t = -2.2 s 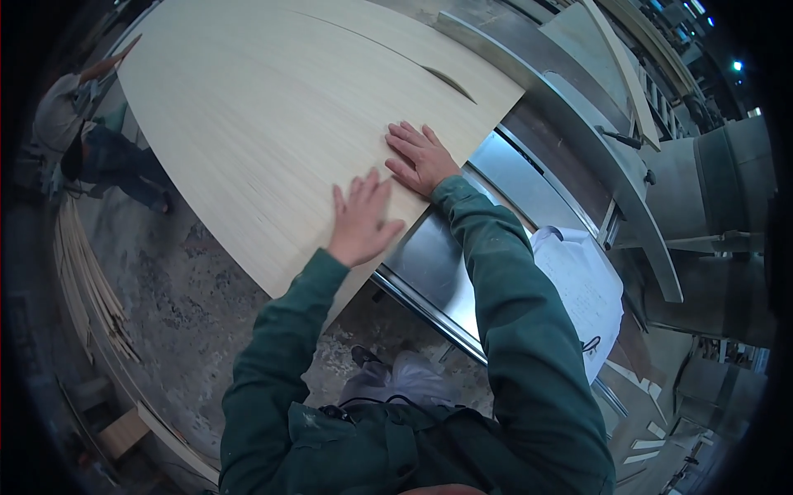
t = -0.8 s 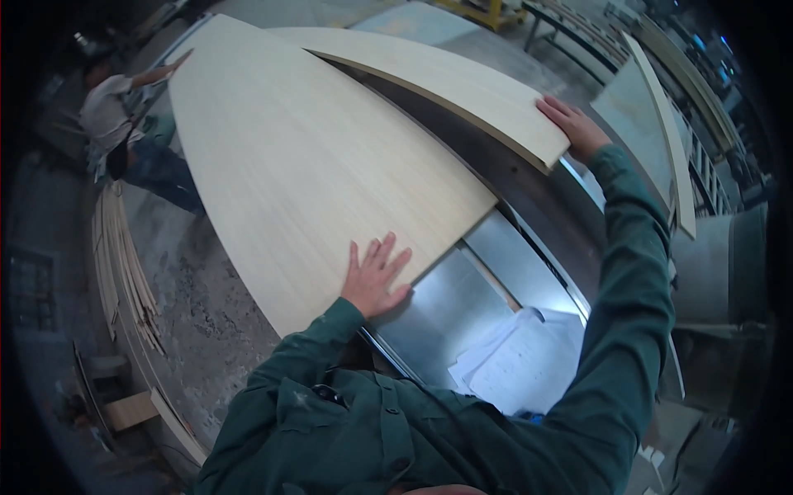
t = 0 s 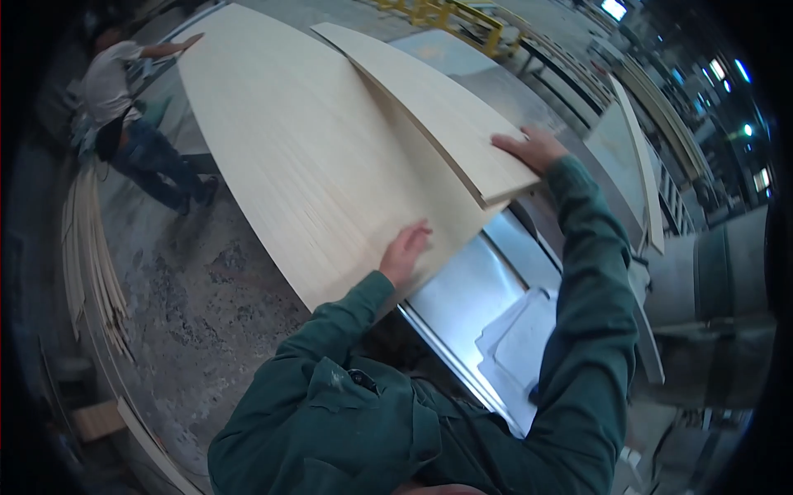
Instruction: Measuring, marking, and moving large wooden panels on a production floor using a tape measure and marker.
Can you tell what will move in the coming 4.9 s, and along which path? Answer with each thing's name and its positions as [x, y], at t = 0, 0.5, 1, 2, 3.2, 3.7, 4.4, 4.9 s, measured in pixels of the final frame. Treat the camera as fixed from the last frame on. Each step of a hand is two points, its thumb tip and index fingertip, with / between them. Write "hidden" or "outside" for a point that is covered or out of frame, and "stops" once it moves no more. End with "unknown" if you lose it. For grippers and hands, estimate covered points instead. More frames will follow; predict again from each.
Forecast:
long plywood strip: [421, 97] [373, 104] [353, 106] [309, 134] [264, 209] [255, 216] [275, 223] [272, 236]
black marker: hidden hidden hidden hidden hidden [185, 460] [219, 369] [192, 371]
left hand: [429, 244]/[428, 225] [384, 243]/[376, 232] [315, 225]/[303, 236] [266, 228]/[259, 224] [185, 362]/[188, 365] [177, 363]/[184, 371] [196, 384]/[201, 378] [196, 390]/[200, 381]
right hand: [493, 142]/[519, 141] [416, 197]/[445, 202] [353, 195]/[384, 202] [280, 251]/[320, 257] outside/[184, 490] [184, 476]/[178, 468] [193, 351]/[194, 355] [177, 366]/[193, 372]

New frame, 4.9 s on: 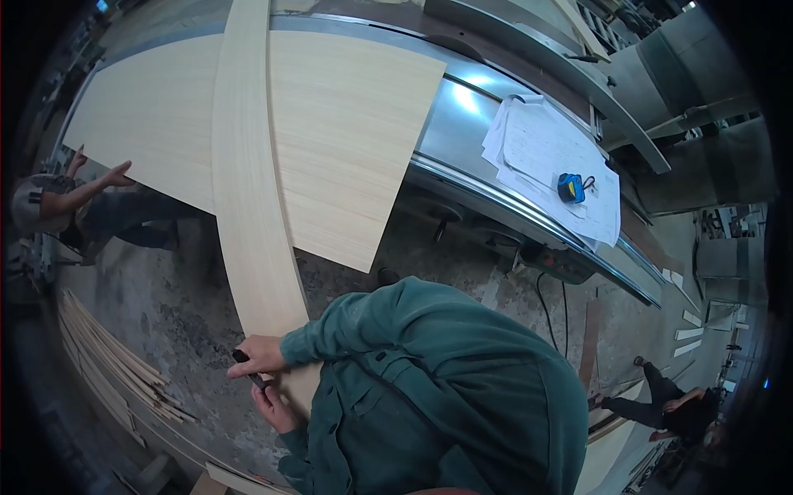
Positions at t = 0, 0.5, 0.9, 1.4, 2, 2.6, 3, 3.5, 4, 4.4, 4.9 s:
long plywood strip: [248, 186] [224, 287] [223, 325] [220, 327] [221, 323] [227, 317] [224, 316] [233, 325] [227, 303] stops
black marker: [250, 371] [217, 234] [261, 215] [267, 209] [264, 204] [270, 190] [263, 192] [277, 180] [269, 184] stops
left hand: [266, 389]/[263, 378] [263, 385]/[268, 367] [254, 377]/[270, 369] [255, 373]/[275, 374] [254, 372]/[274, 370] [256, 371]/[275, 372] [254, 372]/[271, 370] [260, 367]/[275, 365] [256, 371]/[276, 375] stops
right hand: [235, 375]/[253, 370] [217, 233]/[211, 243] [254, 233]/[255, 228] [259, 230]/[260, 226] [256, 220]/[256, 217] [261, 208]/[263, 205] [256, 208]/[259, 205] [265, 196]/[269, 195] [261, 202]/[262, 199] [261, 199]/[263, 197] [257, 194]/[259, 192]

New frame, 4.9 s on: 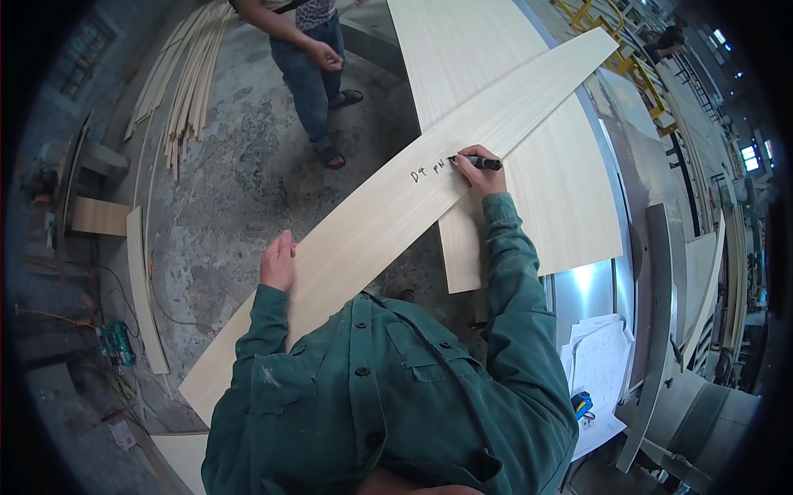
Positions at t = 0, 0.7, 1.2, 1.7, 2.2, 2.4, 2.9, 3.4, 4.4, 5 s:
long plywood strip: [396, 200] [455, 192] [431, 125] [405, 110] [520, 359] [520, 359] hidden hidden hidden hidden
black marker: [477, 162] [464, 227] [351, 312] [343, 322] [414, 434] [424, 471] outside outside outside outside
left hand: [286, 233]/[289, 254] [279, 204]/[272, 205] [253, 160]/[250, 160] [230, 140]/[232, 133] [377, 406]/[389, 402] [408, 463]/[419, 461] outside outside outside outside
right hand: [459, 158]/[460, 158] [442, 221]/[450, 204] [347, 351]/[339, 331] [321, 344]/[324, 325] [406, 454]/[409, 447] outside outside outside outside outside

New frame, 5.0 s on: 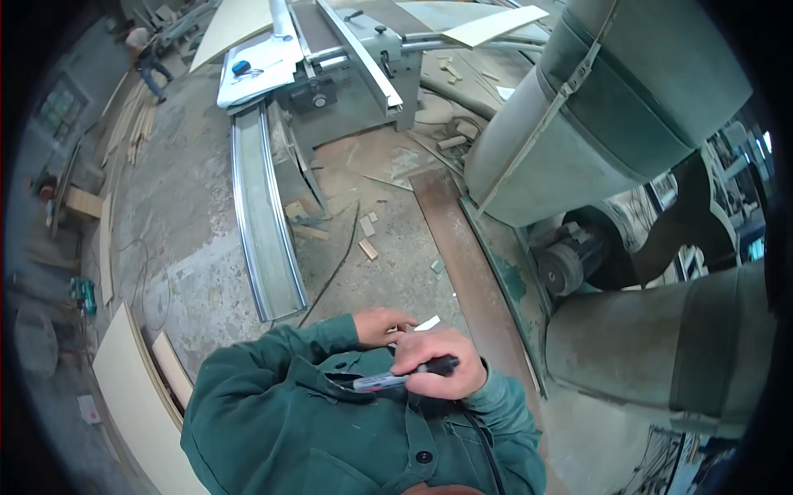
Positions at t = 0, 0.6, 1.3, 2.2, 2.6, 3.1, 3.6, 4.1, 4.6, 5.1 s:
black marker: [403, 375] [445, 355] [445, 355] [445, 355] [445, 355] [445, 355] [445, 355] [445, 355] hidden hidden
light wooden plank: [496, 25] [496, 25] [496, 25] [503, 103] [471, 121] [459, 147] [466, 145] [473, 81] [463, 56] [392, 108]
left hand: [401, 341]/[417, 325] [418, 246]/[421, 234] [387, 186]/[382, 181] [453, 139]/[446, 138] [404, 163]/[400, 162] [358, 226]/[361, 231] [344, 361]/[350, 353] [329, 315]/[314, 304] [315, 143]/[299, 120] [333, 151]/[351, 162]
right hand: [399, 380]/[397, 367] [432, 170]/[424, 171] [471, 59]/[468, 70] [492, 161]/[483, 170] [487, 127]/[473, 134] [490, 91]/[477, 98] [494, 95]/[468, 94] [482, 69]/[449, 68] [420, 110]/[420, 104] [344, 277]/[362, 239]

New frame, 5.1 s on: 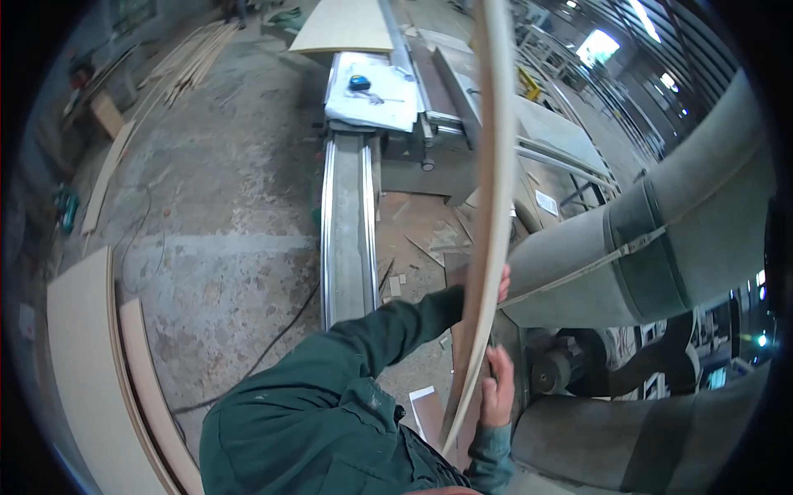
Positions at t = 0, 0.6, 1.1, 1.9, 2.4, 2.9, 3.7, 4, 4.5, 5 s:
light wooden plank: [493, 210] [443, 264] [456, 261] [485, 273] [486, 262] [485, 248] [488, 239] [490, 246] [481, 217] [479, 197]
left hand: [492, 262]/[502, 280] [468, 305]/[481, 313] [468, 267]/[488, 276] [472, 268]/[462, 230] [468, 254]/[458, 211] [466, 234]/[456, 194] [465, 223]/[457, 184] [467, 226]/[460, 186] [463, 209]/[454, 170] [460, 186]/[451, 153]
right hand: [484, 379]/[499, 351] outside outside [512, 462]/[493, 469] [511, 445]/[493, 452] [509, 425]/[495, 431] [513, 409]/[500, 410] [515, 416]/[506, 418] [511, 393]/[498, 400] [510, 369]/[498, 379]

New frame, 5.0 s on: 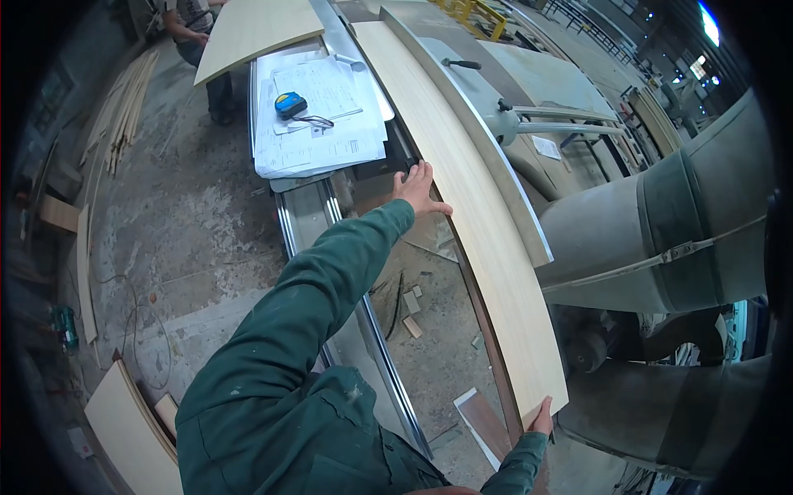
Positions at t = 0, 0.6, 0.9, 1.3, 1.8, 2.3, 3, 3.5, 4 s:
light wooden plank: [471, 192] [463, 168] [450, 154] [449, 145] [439, 137] [432, 127] [423, 101] [419, 97] [422, 91]
left hand: [451, 215]/[424, 164] [436, 178]/[411, 133] [428, 162]/[404, 121] [425, 155]/[403, 114] [442, 199]/[416, 150] [435, 186]/[412, 138] [411, 137]/[393, 100] unknown
right hand: [549, 397]/[537, 401] [547, 369]/[535, 372] [543, 352]/[530, 358] [542, 345]/[529, 353] [536, 336]/[527, 347] [534, 326]/[522, 339] [508, 275]/[503, 280] [494, 245]/[496, 250] [482, 225]/[492, 232]

